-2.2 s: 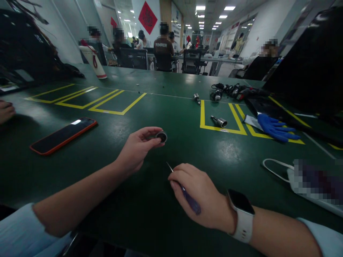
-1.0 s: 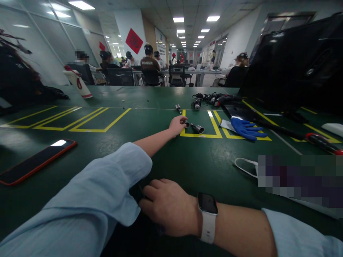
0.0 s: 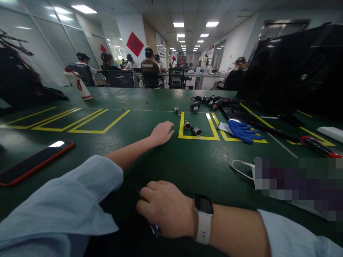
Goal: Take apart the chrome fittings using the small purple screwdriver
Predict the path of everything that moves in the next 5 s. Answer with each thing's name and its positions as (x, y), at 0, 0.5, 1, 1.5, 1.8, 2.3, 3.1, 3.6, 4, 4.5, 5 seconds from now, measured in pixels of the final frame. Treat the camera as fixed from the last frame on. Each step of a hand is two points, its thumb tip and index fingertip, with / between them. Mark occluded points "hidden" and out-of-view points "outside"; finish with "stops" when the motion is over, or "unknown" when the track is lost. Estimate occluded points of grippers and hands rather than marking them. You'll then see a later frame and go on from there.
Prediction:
small purple screwdriver: (153, 226) (152, 223) (153, 223) (155, 227) (155, 226) (177, 187) (174, 175) (172, 183) (174, 174) (174, 172) (173, 176)
chrome fitting: (187, 125) (187, 125) (187, 125) (183, 125) (175, 128) (142, 154) (144, 174) (145, 174) (143, 173) stops
left hand: (174, 131)/(174, 129) (120, 148)/(109, 158) (135, 136)/(133, 142) (179, 128)/(189, 125) (174, 133)/(177, 128) (153, 159)/(150, 153) (155, 175)/(150, 177) (157, 173)/(150, 177) (156, 173)/(150, 175) stops
right hand: (146, 222)/(144, 213) (149, 223)/(143, 211) (149, 226)/(143, 211) (145, 220)/(144, 211) (147, 222)/(145, 211) (158, 185)/(155, 200) (159, 175)/(159, 178) (158, 179)/(158, 183) (160, 174)/(161, 176) (159, 172)/(161, 174) (159, 175)/(159, 178)

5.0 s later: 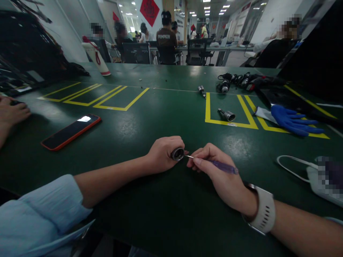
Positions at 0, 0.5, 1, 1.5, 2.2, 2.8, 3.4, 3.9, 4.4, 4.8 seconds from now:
left hand: (186, 153)/(178, 156) (185, 152)/(178, 155) (185, 152)/(179, 154) (186, 151)/(178, 153) (186, 153)/(179, 156) (184, 155)/(181, 157) (185, 156)/(180, 158) (184, 157)/(180, 159) (184, 157)/(181, 158) (187, 162)/(182, 160)

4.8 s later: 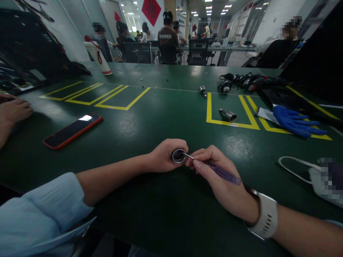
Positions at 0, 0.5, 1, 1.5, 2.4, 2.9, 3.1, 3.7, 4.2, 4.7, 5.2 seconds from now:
small purple screwdriver: (213, 168) (214, 163) (213, 159) (212, 159) (210, 174) (213, 167) (214, 171) (217, 166) (215, 170) (217, 174) (216, 176)
right hand: (196, 162)/(195, 165) (196, 158)/(197, 161) (196, 156)/(200, 158) (195, 155)/(197, 158) (194, 165)/(193, 169) (196, 162)/(196, 167) (195, 165)/(195, 171) (198, 162)/(199, 167) (197, 165)/(197, 173) (199, 167)/(197, 175) (198, 169)/(196, 176)

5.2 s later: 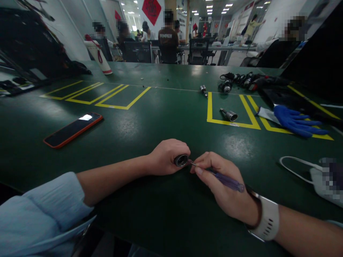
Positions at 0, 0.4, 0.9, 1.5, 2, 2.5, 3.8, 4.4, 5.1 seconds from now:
small purple screwdriver: (217, 175) (219, 166) (219, 166) (221, 167) (215, 164) (212, 165) (208, 178) (201, 192) (215, 203)
chrome fitting: (181, 161) (180, 161) (179, 155) (151, 111) (122, 94) (139, 98) (150, 103) stops
left hand: (189, 162)/(184, 163) (189, 163)/(184, 164) (190, 162)/(184, 159) (158, 113)/(156, 115) (134, 96)/(127, 96) (146, 103)/(144, 101) (159, 100)/(156, 90) (239, 122)/(239, 108) (225, 100)/(221, 97)
right hand: (198, 168)/(196, 175) (200, 161)/(201, 168) (200, 161)/(202, 165) (203, 158)/(201, 155) (199, 157)/(195, 160) (197, 159)/(192, 163) (194, 174)/(188, 172) (193, 203)/(187, 202) (199, 202)/(193, 199)

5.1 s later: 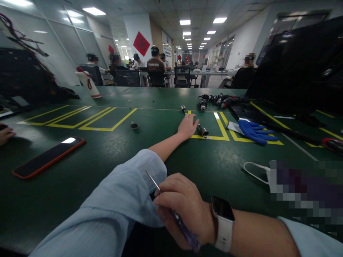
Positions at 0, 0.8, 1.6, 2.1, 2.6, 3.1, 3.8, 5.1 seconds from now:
small purple screwdriver: (173, 212) (180, 183) (196, 153) (179, 178) (194, 180) (187, 191) (188, 176) (187, 176)
chrome fitting: (183, 109) hidden (178, 155) (171, 178) (156, 170) (157, 171) (157, 172) (155, 175)
right hand: (162, 214)/(152, 209) (170, 182)/(164, 175) (178, 155)/(186, 144) (162, 187)/(164, 170) (184, 172)/(177, 182) (170, 178)/(170, 197) (175, 166)/(171, 181) (173, 170)/(170, 181)

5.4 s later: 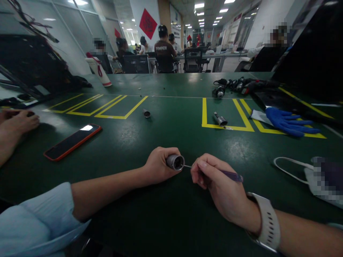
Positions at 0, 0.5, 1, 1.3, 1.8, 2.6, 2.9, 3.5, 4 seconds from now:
small purple screwdriver: (215, 172) (214, 168) (214, 168) (215, 169) (215, 168) (215, 170) (215, 168) (217, 174) (219, 183)
right hand: (196, 161)/(194, 175) (198, 159)/(195, 172) (198, 159)/(196, 172) (198, 159)/(196, 172) (198, 160)/(197, 173) (199, 159)/(195, 170) (199, 156)/(197, 169) (200, 161)/(194, 175) (200, 167)/(196, 187)

